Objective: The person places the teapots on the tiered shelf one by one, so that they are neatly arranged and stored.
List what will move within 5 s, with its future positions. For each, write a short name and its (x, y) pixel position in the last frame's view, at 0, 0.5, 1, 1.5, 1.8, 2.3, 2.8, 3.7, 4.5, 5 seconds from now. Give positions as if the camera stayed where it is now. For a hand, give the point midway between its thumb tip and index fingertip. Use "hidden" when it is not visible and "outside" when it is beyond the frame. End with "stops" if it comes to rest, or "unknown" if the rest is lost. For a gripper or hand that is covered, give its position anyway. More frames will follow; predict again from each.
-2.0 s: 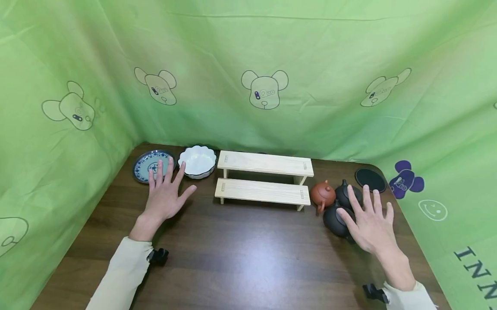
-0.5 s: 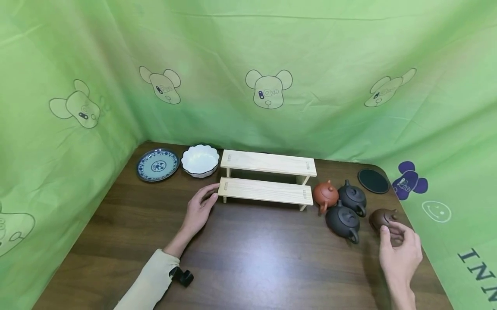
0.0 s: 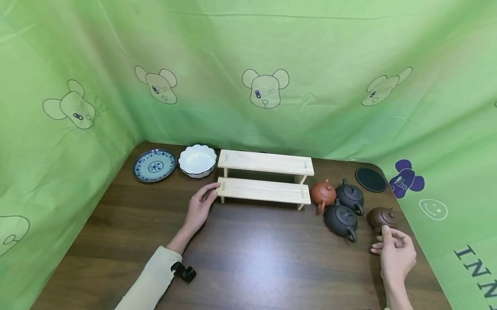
brown clay teapot: (381, 219) (381, 220) (383, 220) (386, 220) (393, 215) (390, 206) (362, 193) (310, 176) (279, 164) (260, 159)
right hand: (394, 230) (382, 229) (389, 229) (392, 228) (395, 226) (391, 220) (364, 210) (314, 193) (282, 180) (261, 172)

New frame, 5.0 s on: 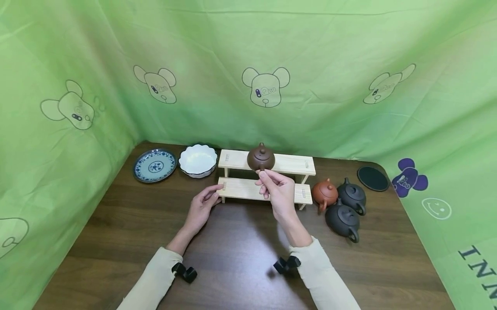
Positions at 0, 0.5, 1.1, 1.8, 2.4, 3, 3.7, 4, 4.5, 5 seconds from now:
brown clay teapot: (261, 159) (251, 157) (244, 155) stops
right hand: (261, 172) (250, 169) (241, 166) (238, 167) (244, 169) (256, 173) (283, 181) (293, 186) (308, 199) (326, 212)

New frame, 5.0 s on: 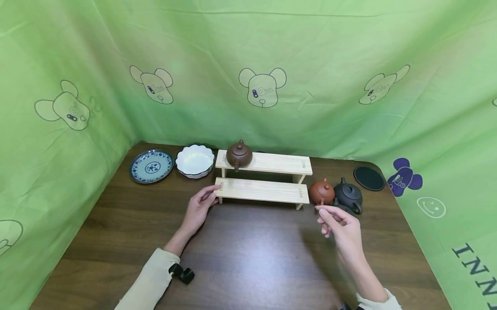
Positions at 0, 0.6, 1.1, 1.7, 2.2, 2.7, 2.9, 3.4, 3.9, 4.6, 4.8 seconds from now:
black clay teapot: (342, 211) (342, 211) (342, 211) (342, 211) (342, 211) (342, 211) (339, 219) (339, 219) (339, 219) (341, 222) (346, 222)
right hand: (323, 211) (346, 225) (363, 235) (361, 239) (359, 240) (354, 241) (352, 240) (352, 237) (352, 237) (355, 241) (359, 242)

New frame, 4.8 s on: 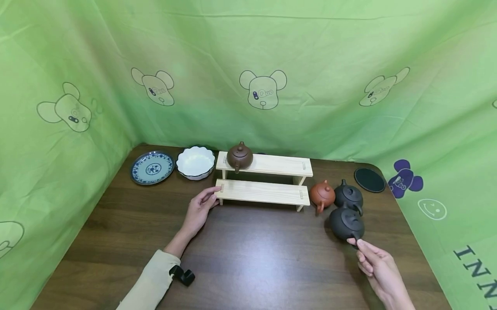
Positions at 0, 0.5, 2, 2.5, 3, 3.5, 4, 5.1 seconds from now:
black clay teapot: (346, 224) (346, 214) (310, 175) (301, 169) (297, 163) (295, 161) stops
right hand: (360, 244) (358, 235) (317, 190) (307, 181) (303, 174) (300, 170) (299, 170) (318, 178)

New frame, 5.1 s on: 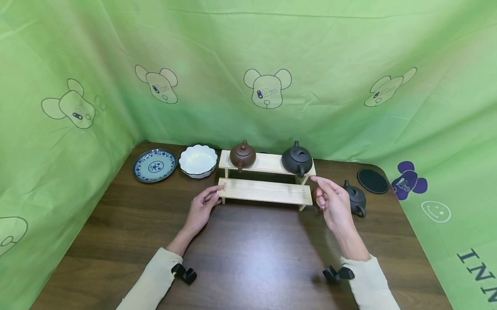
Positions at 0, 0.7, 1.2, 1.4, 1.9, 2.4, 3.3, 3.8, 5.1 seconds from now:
right hand: (321, 178) (331, 193) (336, 202) (336, 204) (337, 209) (335, 212) (326, 210) (324, 207) (329, 208)

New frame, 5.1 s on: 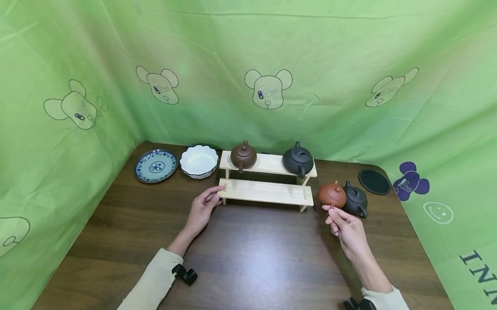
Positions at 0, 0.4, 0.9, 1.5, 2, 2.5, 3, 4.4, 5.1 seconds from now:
red clay teapot: (332, 195) (333, 196) (318, 201) (298, 202) (283, 199) (269, 196) (254, 192) (243, 184) (242, 182)
right hand: (330, 209) (331, 213) (318, 220) (300, 222) (285, 220) (272, 215) (256, 210) (242, 202) (239, 200)

